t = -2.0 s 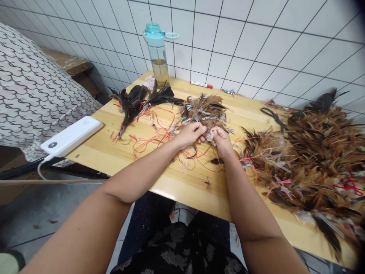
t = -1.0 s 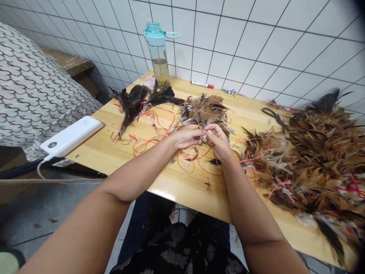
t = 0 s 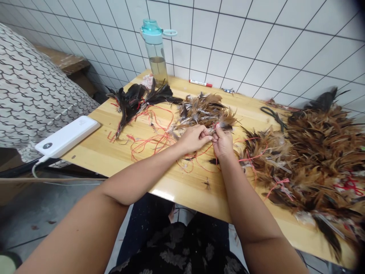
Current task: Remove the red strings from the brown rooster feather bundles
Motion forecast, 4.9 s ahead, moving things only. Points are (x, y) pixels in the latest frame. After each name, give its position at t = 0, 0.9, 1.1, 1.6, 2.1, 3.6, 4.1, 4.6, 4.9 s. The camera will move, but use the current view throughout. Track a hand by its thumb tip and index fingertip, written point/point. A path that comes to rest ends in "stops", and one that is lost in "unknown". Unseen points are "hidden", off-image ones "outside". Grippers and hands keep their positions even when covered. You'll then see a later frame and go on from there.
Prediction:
small brown feather bundle: (224, 123) (231, 124) (229, 124) (224, 125) (225, 125) (230, 123) (328, 124) hidden hidden
long tangled red string: (168, 144) (170, 144) (169, 144) (170, 145) (170, 145) (179, 148) (185, 150) (184, 151) (180, 147)
left hand: (210, 137)/(207, 137) (209, 134)/(208, 132) (212, 137)/(209, 136) (211, 138)/(207, 137) (211, 136)/(208, 136) (193, 120)/(197, 115) (192, 122)/(195, 122) (195, 122)/(198, 120) (168, 102)/(170, 100)
right hand: (217, 121)/(218, 129) (231, 117)/(225, 128) (228, 117)/(223, 128) (221, 120)/(217, 128) (225, 118)/(219, 128) (227, 120)/(222, 129) (305, 131)/(308, 141) unknown

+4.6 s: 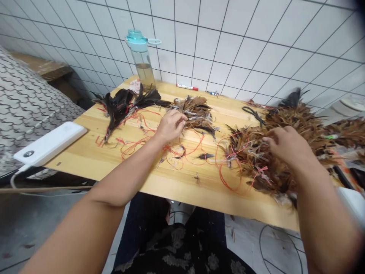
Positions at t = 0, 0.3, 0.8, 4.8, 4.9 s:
long tangled red string: (174, 149) (169, 146) (161, 144) (200, 150) (204, 151)
left hand: (182, 121)/(185, 120) (155, 104)/(157, 102) (141, 117)/(141, 116) (193, 133)/(194, 142) (195, 135)/(197, 145)

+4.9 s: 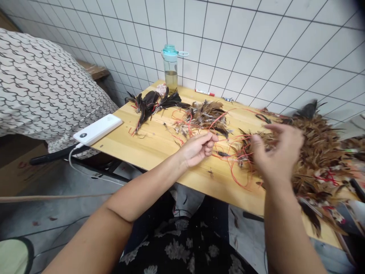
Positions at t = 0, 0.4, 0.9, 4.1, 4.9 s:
long tangled red string: (222, 146) (217, 145) (218, 146) (202, 137) (197, 136)
black scissors: (265, 119) (265, 119) (265, 119) (193, 128) (189, 119)
left hand: (215, 133)/(216, 141) (201, 136)/(202, 141) (216, 131)/(215, 137) (195, 135)/(195, 134) (189, 123)/(190, 123)
right hand: (252, 138)/(263, 127) (251, 151)/(267, 140) (228, 158)/(225, 165) (215, 105)/(212, 115) (195, 107)/(195, 115)

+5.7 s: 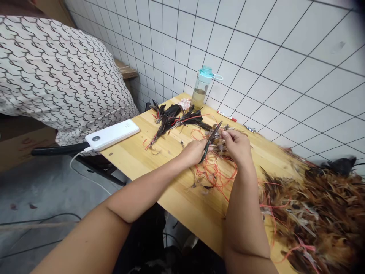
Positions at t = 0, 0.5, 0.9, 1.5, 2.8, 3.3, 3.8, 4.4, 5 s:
long tangled red string: (216, 170) (215, 171) (213, 171) (208, 162) (217, 172) (214, 172) (213, 170) (210, 163) (216, 168)
black scissors: (209, 143) (209, 141) (201, 138) (174, 116) (209, 148) (211, 148) (201, 135) (181, 119) (199, 132)
left hand: (210, 148)/(208, 149) (215, 148)/(213, 148) (215, 140)/(214, 141) (186, 113)/(184, 118) (215, 157)/(212, 158) (224, 155)/(214, 158) (215, 138)/(211, 142) (193, 118)/(191, 124) (209, 139)/(207, 136)
right hand: (223, 132)/(219, 138) (223, 132)/(220, 138) (215, 140)/(212, 145) (224, 137)/(221, 146) (225, 139)/(224, 149) (224, 137)/(221, 144) (213, 142)/(210, 149) (236, 138)/(233, 145) (261, 135)/(253, 143)

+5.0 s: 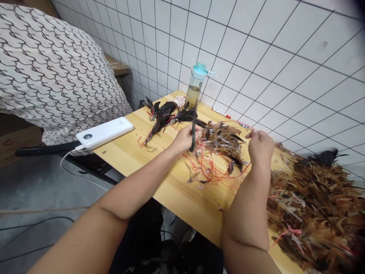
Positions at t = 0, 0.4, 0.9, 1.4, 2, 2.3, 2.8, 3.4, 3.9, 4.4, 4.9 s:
long tangled red string: (211, 163) (212, 167) (210, 165) (210, 167) (210, 166) (210, 165) (208, 164) (203, 159) (208, 159) (215, 163) (212, 165)
black scissors: (194, 128) (206, 150) (207, 144) (206, 144) (205, 142) (204, 140) (199, 136) (179, 123) (185, 128) (205, 154) (207, 147)
left hand: (204, 134)/(202, 132) (218, 160)/(214, 158) (215, 151)/(213, 150) (218, 150)/(212, 152) (216, 147)/(212, 150) (216, 143)/(211, 149) (213, 139)/(213, 137) (192, 119)/(188, 124) (198, 118)/(202, 130) (216, 157)/(219, 166) (218, 153)/(216, 159)
right hand: (253, 129)/(246, 138) (235, 129)/(230, 136) (228, 130)/(224, 139) (223, 130)/(220, 138) (220, 130)/(217, 136) (220, 130)/(216, 137) (215, 134)/(212, 140) (216, 137)/(215, 145) (238, 131)/(234, 141) (237, 131)/(233, 140) (226, 132)/(223, 139)

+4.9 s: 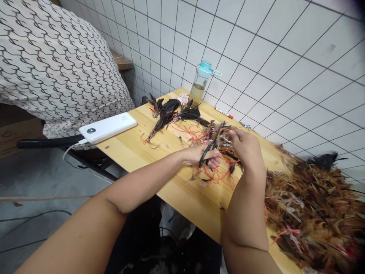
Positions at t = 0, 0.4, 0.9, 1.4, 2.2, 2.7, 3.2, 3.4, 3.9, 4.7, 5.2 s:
long tangled red string: (216, 164) (215, 164) (212, 163) (208, 158) (216, 159) (213, 160) (211, 163) (212, 164) (211, 164) (209, 162) (209, 160)
black scissors: (210, 146) (209, 145) (203, 135) (184, 121) (210, 158) (209, 149) (207, 142) (207, 143) (208, 143) (195, 131) (181, 118)
left hand: (222, 152)/(220, 158) (223, 150)/(219, 159) (218, 139)/(218, 139) (199, 119)/(197, 123) (220, 167)/(223, 174) (222, 154)/(222, 162) (221, 145)/(220, 153) (221, 146)/(219, 154) (220, 146)/(218, 153) (211, 130)/(208, 134) (192, 113)/(192, 119)
right hand: (231, 131)/(227, 138) (228, 131)/(225, 138) (218, 139)/(214, 145) (227, 137)/(225, 146) (244, 131)/(240, 142) (233, 133)/(229, 142) (224, 133)/(221, 140) (225, 132)/(222, 139) (227, 133)/(222, 138) (215, 139)/(213, 145) (235, 134)/(232, 143)

